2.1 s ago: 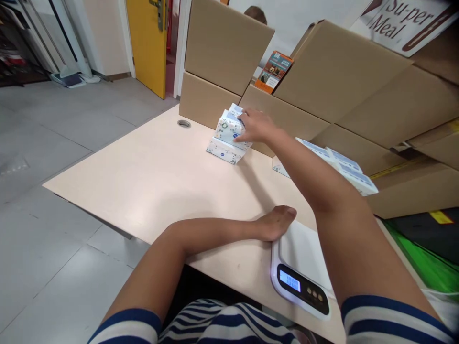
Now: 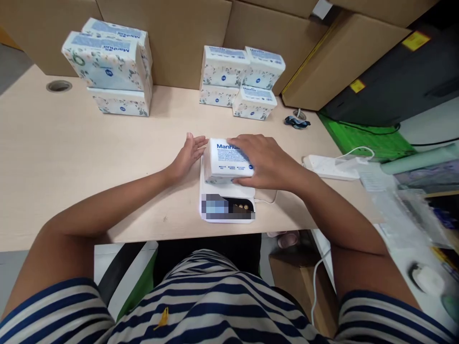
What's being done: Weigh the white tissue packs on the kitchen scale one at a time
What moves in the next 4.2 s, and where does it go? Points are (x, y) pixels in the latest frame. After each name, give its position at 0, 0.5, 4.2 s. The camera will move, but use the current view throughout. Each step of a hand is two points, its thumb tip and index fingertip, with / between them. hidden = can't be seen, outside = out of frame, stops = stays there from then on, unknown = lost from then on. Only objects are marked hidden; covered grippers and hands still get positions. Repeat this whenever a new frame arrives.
white Manhua tissue pack: (229, 161) (230, 164) (247, 160)
left hand: (193, 129)/(209, 135) (205, 141)/(226, 149) (204, 130)/(223, 141)
right hand: (234, 182)/(223, 143) (236, 186)/(224, 145) (296, 132)/(286, 122)

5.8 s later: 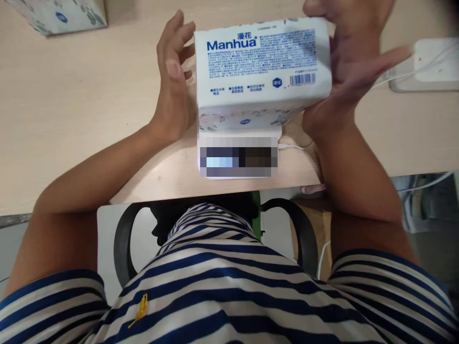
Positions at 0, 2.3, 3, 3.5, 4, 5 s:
white Manhua tissue pack: (262, 75) (237, 86) (74, 69) (47, 45) stops
white Manhua tissue pack: hidden outside outside outside outside (230, 92)
right hand: (408, 58)/outside (227, 124)/(222, 32) (61, 89)/(39, 52) outside (270, 11)/outside (228, 124)/(214, 42)

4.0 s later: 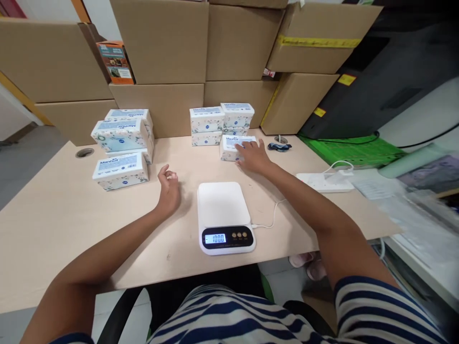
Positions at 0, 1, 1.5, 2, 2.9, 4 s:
white Manhua tissue pack: (235, 147) (224, 195) (237, 191) stops
left hand: (174, 172)/(168, 166) (179, 173)/(177, 167) (195, 174)/(191, 177) (194, 175)/(191, 178) (192, 179)/(196, 190) (200, 184)/(203, 197)
right hand: (237, 161)/(235, 146) (225, 213)/(214, 176) (274, 194)/(269, 155) (251, 225)/(258, 168) (248, 220)/(258, 165) (253, 229)/(259, 167)

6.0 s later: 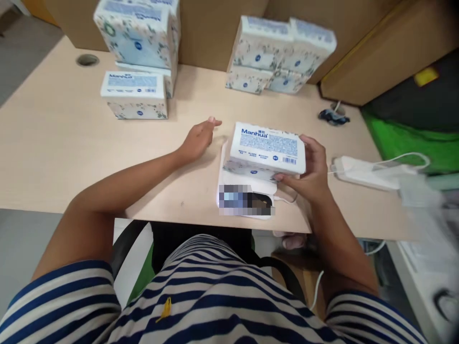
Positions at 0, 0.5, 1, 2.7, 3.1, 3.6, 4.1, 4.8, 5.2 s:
white Manhua tissue pack: (265, 153) (138, 59) (121, 69) (126, 59) stops
white Manhua tissue pack: (261, 43) (261, 43) (261, 43) (261, 43) (247, 45) (248, 25) (248, 149) (287, 154) (267, 152)
left hand: (215, 112)/(221, 125) (216, 133)/(224, 135) (180, 141)/(179, 138) unknown
right hand: (273, 182)/(302, 136) (161, 83)/(175, 28) (148, 96)/(150, 46) (211, 85)/(212, 51) (228, 67)/outside (235, 59)/outside (236, 172)/(243, 118) (324, 151)/(343, 81) (317, 156)/(307, 116)

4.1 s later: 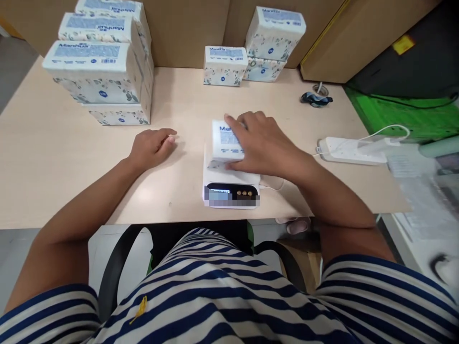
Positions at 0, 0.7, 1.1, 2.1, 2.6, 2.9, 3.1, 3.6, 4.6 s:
white Manhua tissue pack: (228, 145) (253, 148) (245, 147) stops
left hand: (172, 138)/(174, 136) (173, 130)/(179, 129) (201, 164)/(211, 152) (205, 180)/(220, 155) (203, 171)/(214, 155) (206, 166)/(213, 153) unknown
right hand: (219, 170)/(219, 117) (283, 142)/(290, 73) (289, 145)/(279, 107) (286, 144)/(277, 118) (307, 131)/(284, 115) (309, 128)/(292, 114) (308, 127)/(300, 112) (305, 129)/(298, 114) (317, 129)/(299, 97)

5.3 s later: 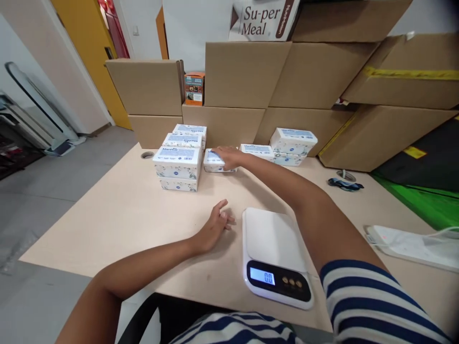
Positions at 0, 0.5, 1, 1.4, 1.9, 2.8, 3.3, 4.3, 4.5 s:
white Manhua tissue pack: (218, 161) (217, 154) (216, 153) (220, 151) stops
white Manhua tissue pack: (257, 152) (257, 152) (257, 152) (251, 156) (265, 179) (294, 224) (294, 224) (239, 145) (228, 140)
left hand: (225, 209)/(226, 201) (226, 210)/(229, 204) (226, 210)/(232, 204) (227, 212)/(234, 206) (230, 212)/(235, 206) (237, 213)/(246, 222) (239, 210)/(246, 223) (233, 216)/(242, 225) (232, 218)/(242, 228)
right hand: (225, 170)/(211, 150) (219, 163)/(211, 147) (216, 155)/(216, 138) (249, 171)/(247, 146) (273, 202)/(264, 159) (431, 234)/(449, 197) (390, 226)/(372, 187) (248, 154)/(251, 129) (233, 146)/(237, 124)

